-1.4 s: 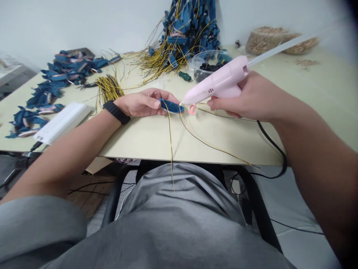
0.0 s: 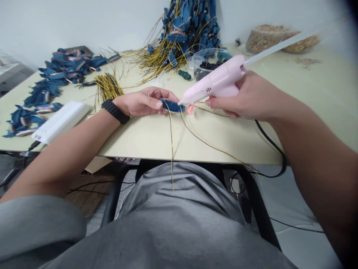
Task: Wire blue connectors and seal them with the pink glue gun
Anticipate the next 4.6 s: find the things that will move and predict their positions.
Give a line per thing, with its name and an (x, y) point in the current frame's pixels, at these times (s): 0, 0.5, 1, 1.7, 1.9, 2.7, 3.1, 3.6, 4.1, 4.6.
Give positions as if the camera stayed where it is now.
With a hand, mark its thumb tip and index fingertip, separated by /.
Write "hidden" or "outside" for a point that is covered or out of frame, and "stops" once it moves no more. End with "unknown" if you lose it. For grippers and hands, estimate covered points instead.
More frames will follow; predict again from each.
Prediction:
pink glue gun: (218, 81) (219, 81) (214, 85) (213, 86) (213, 87) (214, 88) (219, 82) (222, 79) (216, 85) (220, 82)
left hand: (164, 106)/(178, 104) (165, 105)/(177, 104) (164, 118)/(176, 104) (166, 122)/(177, 105) (166, 124)/(177, 106) (169, 125)/(177, 106) (169, 122)/(176, 106) (169, 113)/(178, 105) (170, 118)/(179, 107) (170, 121)/(177, 105)
right hand: (205, 106)/(222, 104) (204, 106)/(218, 103) (202, 109)/(210, 107) (204, 110)/(214, 107) (204, 109)/(215, 107) (205, 110)/(216, 109) (207, 107)/(221, 107) (207, 107)/(224, 108) (204, 110)/(216, 108) (206, 109)/(223, 109)

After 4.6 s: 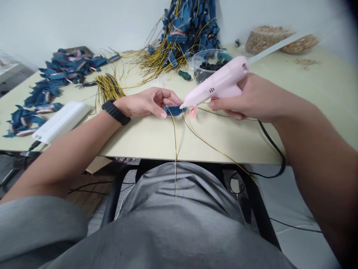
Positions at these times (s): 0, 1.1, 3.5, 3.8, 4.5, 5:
pink glue gun: (220, 82) (219, 80) (326, 61) stops
blue connector with wires: (175, 111) (176, 109) (173, 109) (173, 110) (148, 84) (156, 89)
blue connector with wires: hidden hidden (274, 104) (245, 94) (172, 66) hidden
left hand: (170, 122)/(177, 106) (170, 117)/(177, 106) (165, 120)/(179, 104) (164, 121)/(178, 105) (121, 114)/(164, 75) (141, 110)/(164, 81)
right hand: (206, 109)/(223, 110) (208, 106)/(225, 108) (280, 106)/(284, 111) unknown

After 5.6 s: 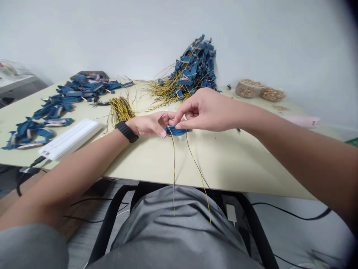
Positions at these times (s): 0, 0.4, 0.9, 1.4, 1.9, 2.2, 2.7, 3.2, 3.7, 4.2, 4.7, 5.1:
blue connector with wires: (178, 131) (178, 128) (212, 103) (266, 138) (267, 146) (266, 144) (272, 143) (286, 143) (278, 139) (280, 143) (280, 145) (280, 147)
left hand: (170, 142)/(178, 126) (171, 135)/(176, 122) (167, 84)/(181, 98) (184, 102)/(180, 111) (227, 183)/(222, 168) (216, 172)/(219, 164) (210, 157)/(210, 147) (263, 152)/(255, 130) (266, 150)/(248, 126) (256, 156)/(252, 129) (251, 157)/(252, 132) (248, 156)/(253, 132)
right hand: (178, 127)/(176, 128) (179, 127)/(181, 128) (211, 98)/(210, 101) (258, 133)/(263, 136) (256, 142)/(263, 144) (254, 141)/(262, 143) (253, 135)/(261, 138) (274, 129)/(282, 133) (277, 135)/(281, 136) (262, 135)/(264, 136) (256, 139)/(260, 136) (253, 151)/(263, 145)

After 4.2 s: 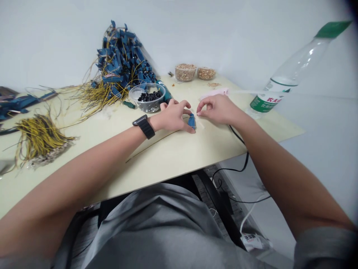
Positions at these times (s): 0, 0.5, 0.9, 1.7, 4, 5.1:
left hand: (196, 135)/(191, 111) (191, 138)/(191, 114) (190, 137)/(191, 114) (189, 137)/(192, 115) outside (26, 110)/(29, 105)
right hand: (198, 115)/(199, 114) (196, 119)/(197, 116) (194, 131)/(198, 123) (196, 121)/(201, 113) (120, 128)/(126, 126) (127, 125)/(126, 124)

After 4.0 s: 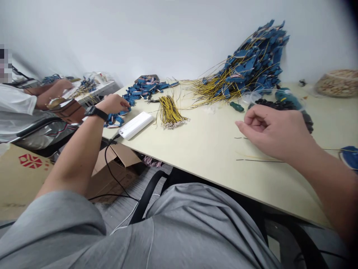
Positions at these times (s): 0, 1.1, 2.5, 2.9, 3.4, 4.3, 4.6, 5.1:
blue connector: hidden (184, 92) (221, 121) stops
yellow and black wire pair: hidden hidden (188, 101) (185, 67) (154, 53) (196, 134) (202, 138) (192, 136)
left hand: (127, 109)/(128, 107) (177, 91)/(179, 88) (177, 97)/(180, 101) (177, 64)/(177, 68) (173, 27)/(167, 36) (213, 114)/(215, 116) (214, 117)/(217, 119) (216, 115)/(217, 119)
right hand: (242, 126)/(251, 127) (240, 125)/(246, 125) (239, 126)/(236, 125) (240, 127)/(236, 126) (241, 125)/(237, 125) (218, 126)/(221, 120) (218, 122)/(222, 122) (223, 119)/(223, 122)

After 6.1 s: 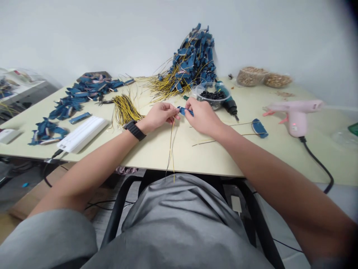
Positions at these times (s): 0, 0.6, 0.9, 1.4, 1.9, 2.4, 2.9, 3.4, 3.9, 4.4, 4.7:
left hand: (180, 110)/(177, 115) (181, 109)/(177, 116) (180, 108)/(177, 116) (179, 109)/(177, 116) (179, 110)/(177, 116) (177, 109)/(175, 114) (179, 108)/(182, 113) (179, 107)/(182, 113) (179, 106)/(183, 110) (181, 103)/(185, 108) (179, 103)/(186, 107)
right hand: (188, 111)/(183, 110) (185, 112)/(178, 105) (186, 113)/(178, 105) (184, 113)/(177, 106) (185, 112)/(177, 106) (184, 111)/(176, 106) (183, 111)/(176, 107) (184, 111)/(176, 107) (184, 110)/(175, 107) (185, 107)/(176, 104) (185, 107)/(176, 103)

